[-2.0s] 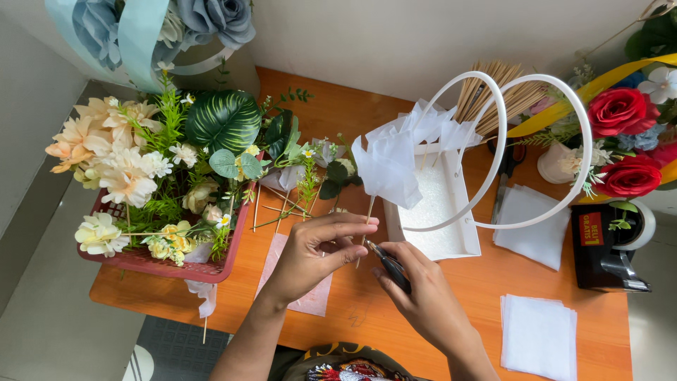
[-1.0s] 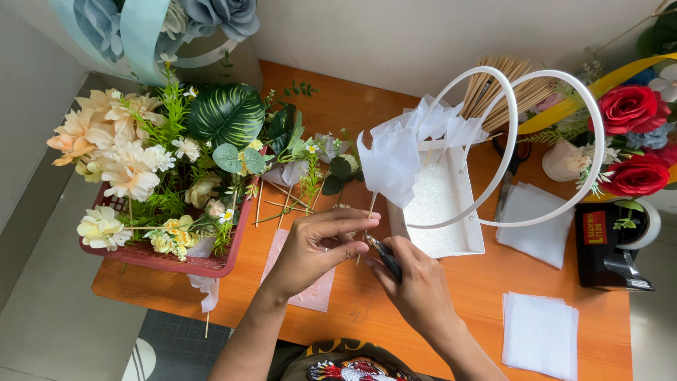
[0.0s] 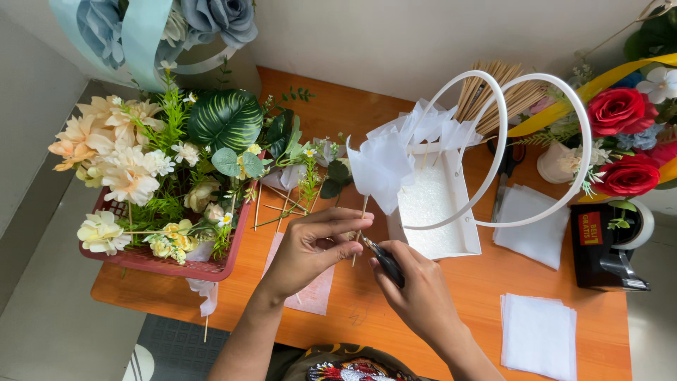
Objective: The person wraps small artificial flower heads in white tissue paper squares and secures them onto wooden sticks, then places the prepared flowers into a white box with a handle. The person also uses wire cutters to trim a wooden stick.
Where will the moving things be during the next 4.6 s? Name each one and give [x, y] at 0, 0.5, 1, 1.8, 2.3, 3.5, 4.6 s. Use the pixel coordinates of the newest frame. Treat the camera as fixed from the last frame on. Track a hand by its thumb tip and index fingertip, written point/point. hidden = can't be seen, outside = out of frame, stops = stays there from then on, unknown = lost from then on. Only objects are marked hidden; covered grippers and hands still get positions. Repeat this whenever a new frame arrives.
black wire cutters: [385, 261] [384, 260] [382, 258] [387, 263] [562, 267] [474, 200] [474, 200]
white tissue flower on a wooden stick: [378, 177] [379, 174] [381, 175] [367, 171] [369, 166] [367, 164] [340, 169]
left hand: [361, 248]/[370, 223] [363, 247]/[369, 222] [362, 247]/[370, 221] [357, 247]/[364, 219] [367, 245]/[372, 213] [383, 242]/[385, 205] [361, 218]/[360, 209]
right hand: [376, 264]/[379, 257] [374, 264]/[375, 255] [371, 257]/[384, 261] [375, 266]/[381, 255] [560, 257]/[585, 236] [432, 278]/[443, 277] [495, 224]/[488, 213]

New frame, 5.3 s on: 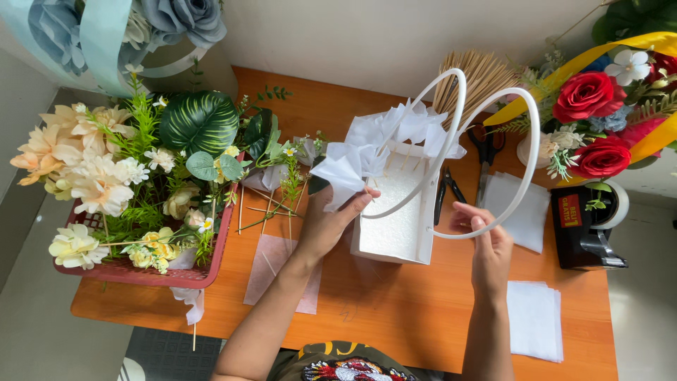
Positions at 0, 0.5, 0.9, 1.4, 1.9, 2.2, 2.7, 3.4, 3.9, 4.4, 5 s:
white tissue flower on a wooden stick: [343, 178] [350, 180] [365, 168] [354, 183] [353, 177] [358, 175] [358, 175] [368, 180] [367, 185] [367, 182] [366, 177]
left hand: [371, 195]/[371, 190] [383, 193]/[374, 191] [380, 185]/[368, 172] [375, 196]/[350, 144] [371, 183]/[360, 159] [370, 183]/[359, 154] [369, 187]/[353, 149] [330, 180]/[326, 173] [357, 187]/[348, 178] [343, 179]/[342, 175] [355, 185]/[343, 168]
right hand: [474, 218]/[457, 204] [384, 199]/[384, 190] [383, 195]/[377, 188] [377, 196]/[377, 195] [375, 191]/[373, 193] [375, 192]/[370, 192] [376, 194]/[376, 195] [381, 193]/[376, 193] [385, 193]/[382, 190] [384, 186]/[383, 181] [379, 176]/[382, 168]

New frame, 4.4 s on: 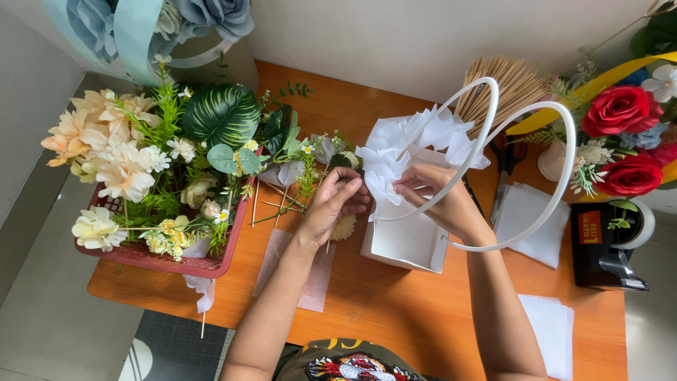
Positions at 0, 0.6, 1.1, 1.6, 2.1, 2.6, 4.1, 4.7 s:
white tissue flower on a wooden stick: [383, 185] [382, 179] [379, 177] [383, 174] [384, 165] [379, 174] stops
white tissue flower on a wooden stick: [285, 174] [285, 174] [285, 174] [285, 174] [285, 174] hidden [297, 182] [306, 183]
left hand: [359, 181]/[358, 176] [371, 187]/[360, 170] [363, 194]/[363, 193] [379, 211]/[375, 202] [376, 169]/[377, 168] [312, 162]/[318, 149] [297, 199]/[292, 196] [293, 200]/[296, 179]
right hand: [401, 191]/[400, 186] [397, 180]/[400, 172] [400, 174]/[404, 165] [402, 173]/[406, 166] [402, 172]/[403, 166] [417, 169]/[413, 158] [294, 213]/[302, 201] [304, 230]/[311, 215]

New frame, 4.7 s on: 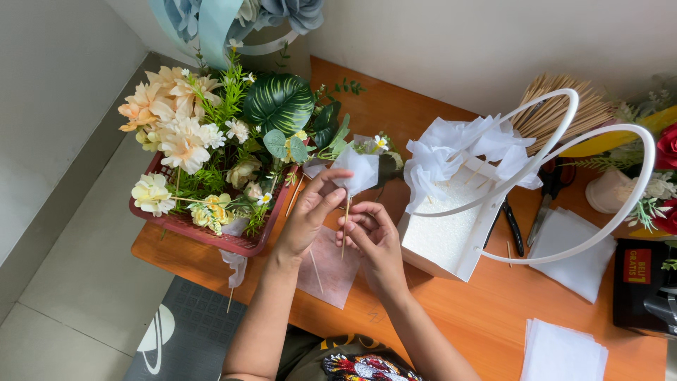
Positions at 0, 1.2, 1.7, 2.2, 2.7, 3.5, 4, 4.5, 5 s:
black wire cutters: [507, 219] [507, 219] [507, 219] [507, 219] [507, 219] [507, 211] [626, 304] [434, 269] [425, 266]
white tissue flower on a wooden stick: [354, 177] [353, 185] [398, 174] [385, 153] [384, 134] [395, 133] [409, 140] [434, 185] [421, 185]
left hand: [340, 191]/[345, 172] [371, 187]/[363, 148] [381, 225]/[381, 216] [389, 213]/[387, 184] [380, 197]/[378, 168] [382, 198]/[381, 168] [387, 208]/[390, 176] [397, 252]/[411, 216] [398, 256]/[411, 226]
right hand: [346, 223]/[354, 209] [368, 239]/[373, 225] [394, 226]/[397, 218] [388, 234]/[394, 226] [481, 301]/[465, 301] [488, 221]/[518, 209] [591, 331]/[593, 285] [415, 278]/[417, 251] [408, 278]/[411, 255]

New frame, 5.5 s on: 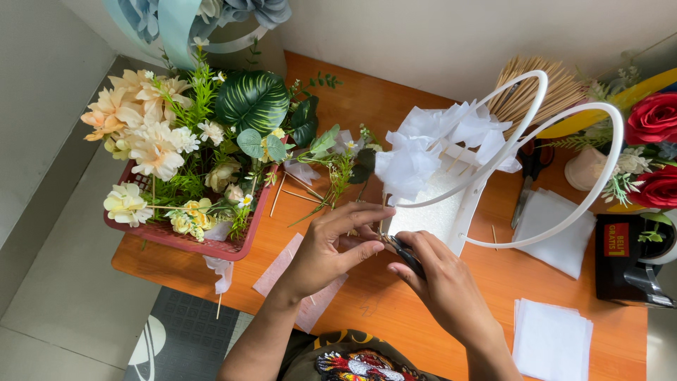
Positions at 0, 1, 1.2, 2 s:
black wire cutters: [405, 253] [399, 246] [399, 242] [400, 235]
left hand: [382, 246]/[392, 215] [381, 246]/[389, 213] [385, 242]/[388, 206] [386, 237]/[389, 199]
right hand: [390, 267]/[396, 245] [391, 246]/[405, 245] [392, 243]/[400, 234] [392, 234]/[404, 235]

